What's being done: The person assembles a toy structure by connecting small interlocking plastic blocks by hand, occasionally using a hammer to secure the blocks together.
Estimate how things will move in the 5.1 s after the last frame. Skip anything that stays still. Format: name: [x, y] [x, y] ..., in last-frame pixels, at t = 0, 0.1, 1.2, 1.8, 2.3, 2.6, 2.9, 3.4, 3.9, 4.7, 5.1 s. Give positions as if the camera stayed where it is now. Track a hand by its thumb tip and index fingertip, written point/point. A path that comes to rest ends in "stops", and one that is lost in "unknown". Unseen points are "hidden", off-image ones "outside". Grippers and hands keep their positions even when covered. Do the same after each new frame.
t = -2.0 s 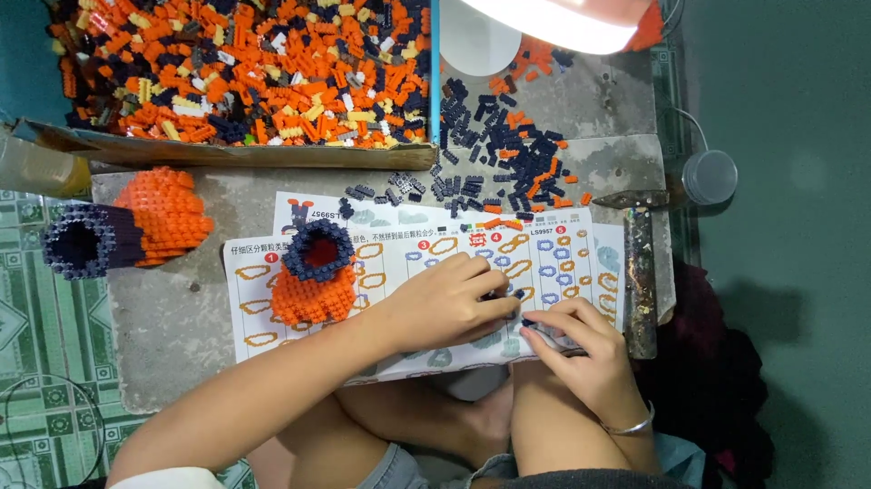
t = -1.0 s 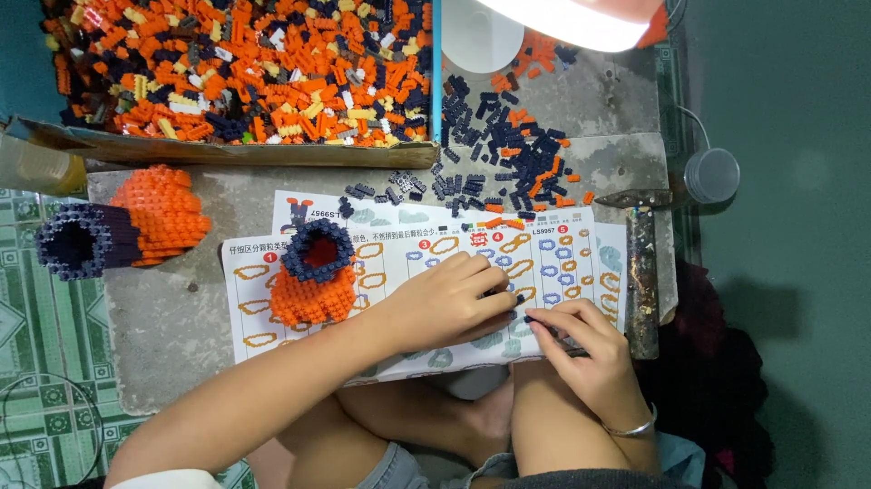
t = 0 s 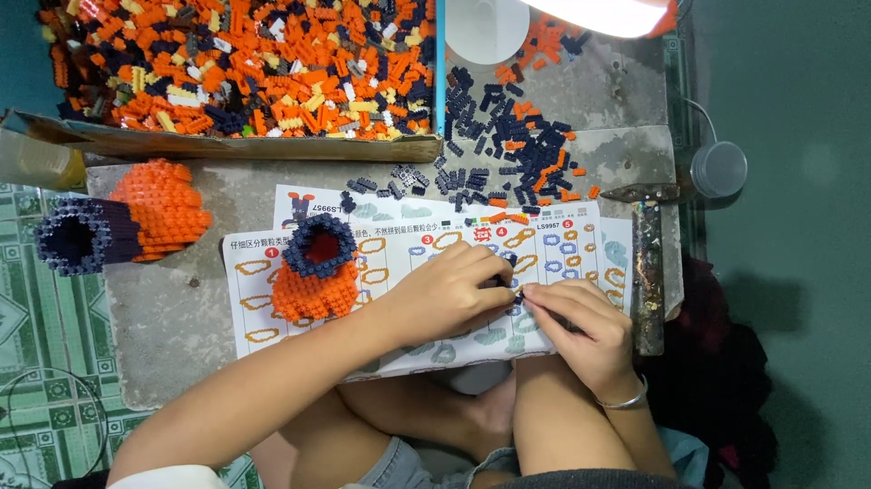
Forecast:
right hand: [530, 300]/[527, 293] [531, 302]/[527, 298] [531, 304]/[527, 299] [531, 305]/[527, 300] [531, 303]/[527, 299] [533, 304]/[528, 300] [533, 304]/[528, 301] [533, 319]/[527, 301] [534, 324]/[527, 301] [535, 305]/[530, 299] [534, 305]/[529, 300]

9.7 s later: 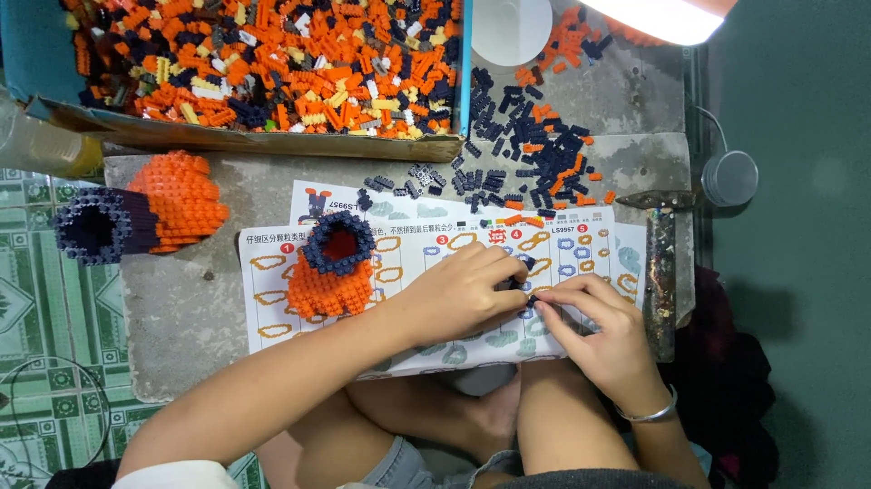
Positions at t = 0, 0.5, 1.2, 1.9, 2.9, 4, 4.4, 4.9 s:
navy block ring assembly: [517, 280] [517, 281] [534, 272] [537, 281] stops
left hand: [517, 311]/[519, 302] [518, 312]/[519, 302] [513, 301]/[524, 290] [508, 298]/[517, 274] stops
right hand: [544, 314]/[541, 297] [546, 315]/[544, 301] [547, 320]/[552, 294] [533, 337]/[546, 302] [532, 307]/[529, 295] [535, 321]/[535, 300] stops

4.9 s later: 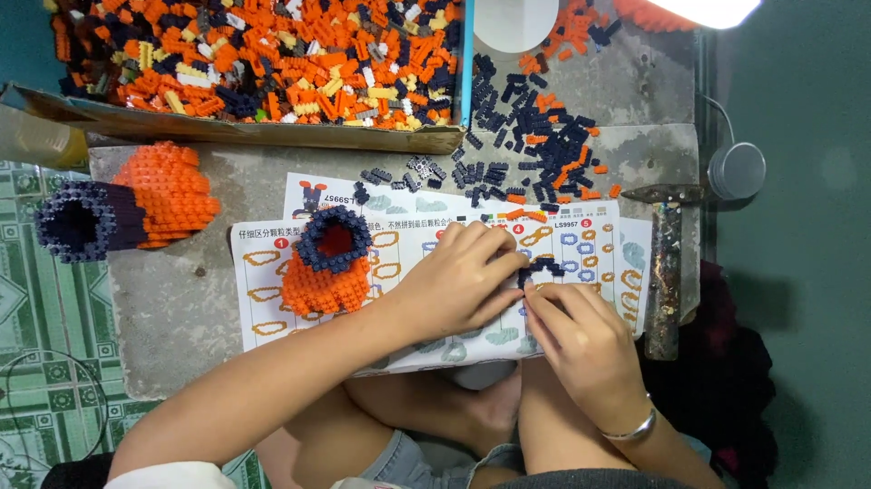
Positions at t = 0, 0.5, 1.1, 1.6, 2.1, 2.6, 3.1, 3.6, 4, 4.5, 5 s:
navy block ring assembly: [539, 273] [529, 264] [521, 286] [524, 299] [521, 302] [521, 302] [528, 294] [527, 290] [523, 293] [518, 295] [514, 287]
small navy block: hidden hidden hidden hidden hidden hidden hidden [417, 180] [475, 191] [543, 288] [538, 292]
left hand: [516, 291]/[520, 264] [511, 301]/[523, 280] [511, 322]/[533, 303] [510, 274]/[514, 259] [516, 290]/[525, 270] [519, 278]/[522, 265] [536, 315]/[531, 301] [527, 317]/[523, 302] [515, 308]/[515, 298] [512, 319]/[529, 297] [525, 308]/[527, 295]
right hand: [532, 314]/[528, 294] [535, 312]/[537, 296] [551, 296]/[553, 282] [520, 324]/[536, 273] [558, 301]/[563, 255] [579, 278]/[573, 250] [577, 283]/[572, 245] [431, 192]/[424, 172] [496, 210]/[481, 194] [554, 290]/[554, 282] [562, 299]/[550, 289]

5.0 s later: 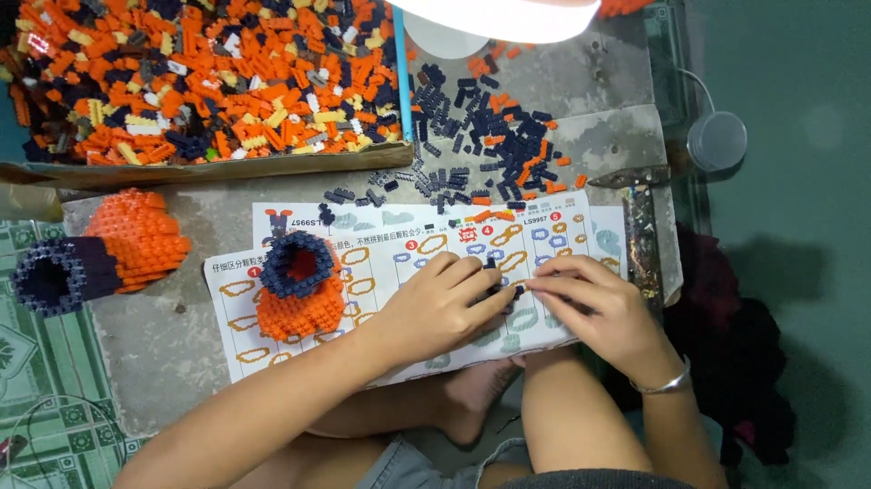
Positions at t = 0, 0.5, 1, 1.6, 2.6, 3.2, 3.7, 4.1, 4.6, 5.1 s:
navy block ring assembly: [495, 285] [497, 286] [494, 287] [495, 287] [501, 291] [498, 290] [495, 288] [502, 273] [513, 276] [513, 276]
small navy block: hidden hidden hidden hidden [510, 209] [546, 286] [544, 287] [522, 282] [516, 301] [513, 301]
left hand: [507, 304]/[509, 292] [505, 303]/[508, 289] [504, 303]/[507, 291] [505, 304]/[505, 291] [505, 303]/[505, 291] [492, 311]/[511, 281] [494, 310]/[509, 285] [498, 296]/[506, 289] [491, 287]/[501, 280] [491, 288]/[501, 280]
right hand: [546, 292]/[532, 283] [538, 290]/[530, 284] [535, 292]/[529, 290] [537, 293]/[528, 290] [515, 215]/[516, 207] [560, 304]/[551, 280] [549, 312]/[546, 280] [538, 288]/[531, 284] [539, 314]/[527, 307] [533, 312]/[524, 308]

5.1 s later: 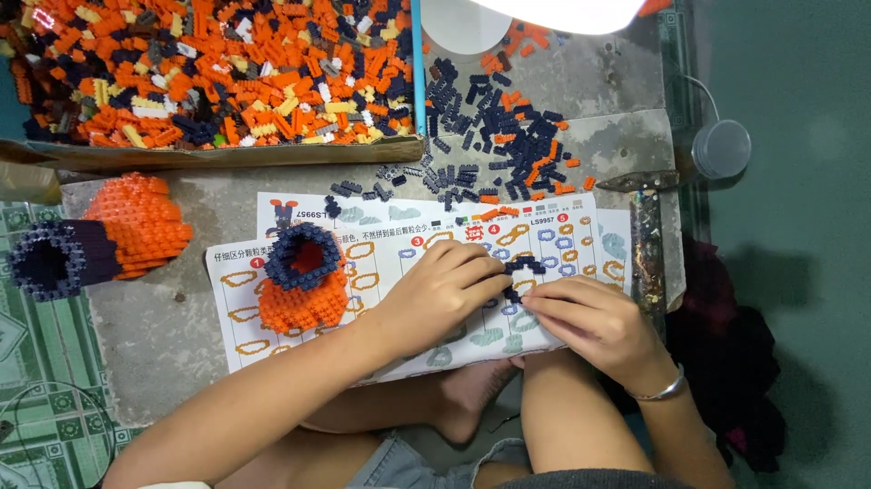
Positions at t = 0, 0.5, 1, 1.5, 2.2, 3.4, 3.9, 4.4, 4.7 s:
navy block ring assembly: [523, 274] [521, 273] [511, 298] [512, 287] [518, 304] stops
small navy block: hidden hidden hidden hidden hidden hidden [428, 153] [494, 179] [515, 289]
left hand: [499, 285]/[508, 279] [499, 285]/[507, 278] [499, 324]/[508, 302] [500, 325]/[511, 300] [463, 233]/[458, 196] [427, 199]/[439, 168] [501, 331]/[483, 318] [495, 297]/[486, 290] [497, 293]/[499, 278]
right hand: [538, 312]/[530, 307] [534, 315]/[529, 311] [543, 300]/[539, 287] [519, 326]/[531, 265] [528, 329]/[534, 274] [527, 337]/[530, 272] [434, 157]/[437, 150] [503, 191]/[506, 170] [528, 307]/[527, 289]

